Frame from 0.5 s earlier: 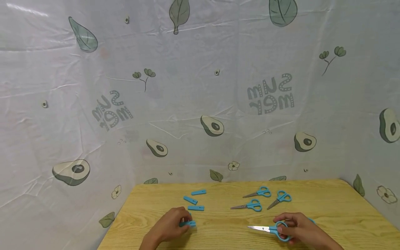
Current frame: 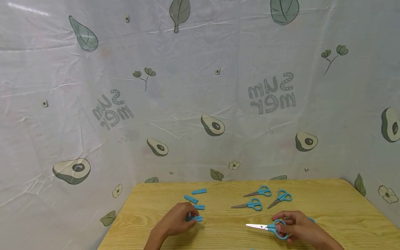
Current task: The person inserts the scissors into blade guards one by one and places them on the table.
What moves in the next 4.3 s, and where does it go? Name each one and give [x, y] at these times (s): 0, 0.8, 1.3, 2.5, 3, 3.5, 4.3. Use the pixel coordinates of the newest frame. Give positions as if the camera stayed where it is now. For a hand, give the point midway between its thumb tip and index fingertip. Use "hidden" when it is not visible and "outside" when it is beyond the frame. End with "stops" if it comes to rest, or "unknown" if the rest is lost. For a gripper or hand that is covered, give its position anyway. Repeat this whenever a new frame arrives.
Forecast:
blue-handled scissors: [271, 228] [264, 225] [262, 225] [254, 220] [253, 217] [253, 217] [249, 221]
blue blade guard: [196, 219] [201, 217] [206, 217] [216, 215] [220, 214] [222, 213] [224, 219]
left hand: [203, 220] [209, 218] [213, 218] [223, 216] [228, 214] [229, 214] [232, 219]
right hand: [277, 222] [270, 220] [268, 218] [261, 213] [259, 210] [260, 210] [256, 214]

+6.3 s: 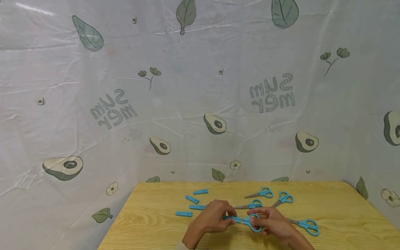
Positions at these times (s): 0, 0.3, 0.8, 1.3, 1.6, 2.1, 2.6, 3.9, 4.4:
blue-handled scissors: [246, 221] [245, 220] [245, 223] [245, 224] [244, 226] [244, 228] [243, 233] [241, 240] [241, 241]
blue blade guard: [233, 219] [234, 219] [235, 221] [235, 224] [234, 225] [235, 227] [234, 231] [234, 240] [227, 240]
left hand: [241, 220] [241, 220] [242, 222] [243, 224] [242, 226] [241, 228] [240, 232] [237, 239] [229, 238]
right hand: [251, 214] [251, 214] [250, 215] [250, 218] [250, 219] [251, 221] [254, 227] [261, 231] [264, 230]

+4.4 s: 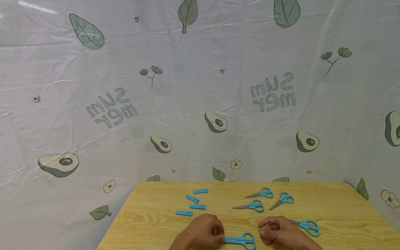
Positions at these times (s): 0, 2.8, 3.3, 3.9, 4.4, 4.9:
left hand: [229, 237] [182, 225] [181, 216] [184, 212] [189, 210] [190, 212]

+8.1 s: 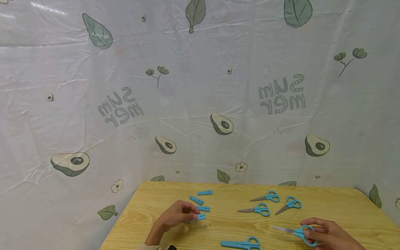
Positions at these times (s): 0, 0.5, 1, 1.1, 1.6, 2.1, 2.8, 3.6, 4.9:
blue-handled scissors: hidden [290, 229] [286, 230] [286, 230] [277, 226] [268, 224] [263, 224] [259, 221] [256, 222]
blue blade guard: [199, 217] [209, 215] [211, 217] [211, 217] [215, 218] [216, 219] [226, 219] [230, 220] [233, 220]
left hand: [203, 216] [211, 214] [213, 215] [213, 216] [218, 216] [218, 216] [228, 217] [231, 217] [234, 217]

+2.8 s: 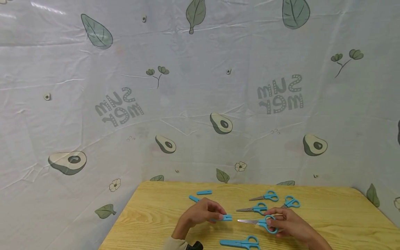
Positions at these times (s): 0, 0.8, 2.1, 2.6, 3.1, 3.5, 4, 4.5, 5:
blue-handled scissors: [262, 223] [258, 220] [255, 220] [254, 219] [252, 219] stops
blue blade guard: [226, 218] [229, 218] [233, 218] [238, 218] stops
left hand: [227, 216] [230, 216] [234, 215] [239, 216] [238, 215] [238, 216] [239, 215] [240, 216] [241, 217]
right hand: [269, 216] [265, 214] [261, 213] [260, 213] [258, 212] [258, 211] [258, 212] [256, 213] [255, 213]

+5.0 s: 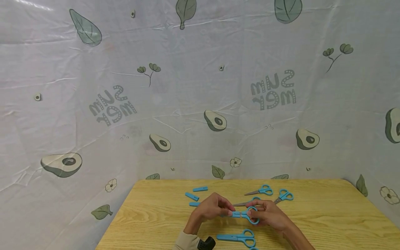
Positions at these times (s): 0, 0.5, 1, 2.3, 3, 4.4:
blue blade guard: [235, 214] [235, 215] [235, 216] [232, 220] [229, 223] [228, 222]
left hand: [237, 212] [237, 213] [238, 215] [234, 218] [232, 220] [211, 206]
right hand: [250, 208] [249, 209] [249, 211] [251, 212] [254, 211] [277, 212]

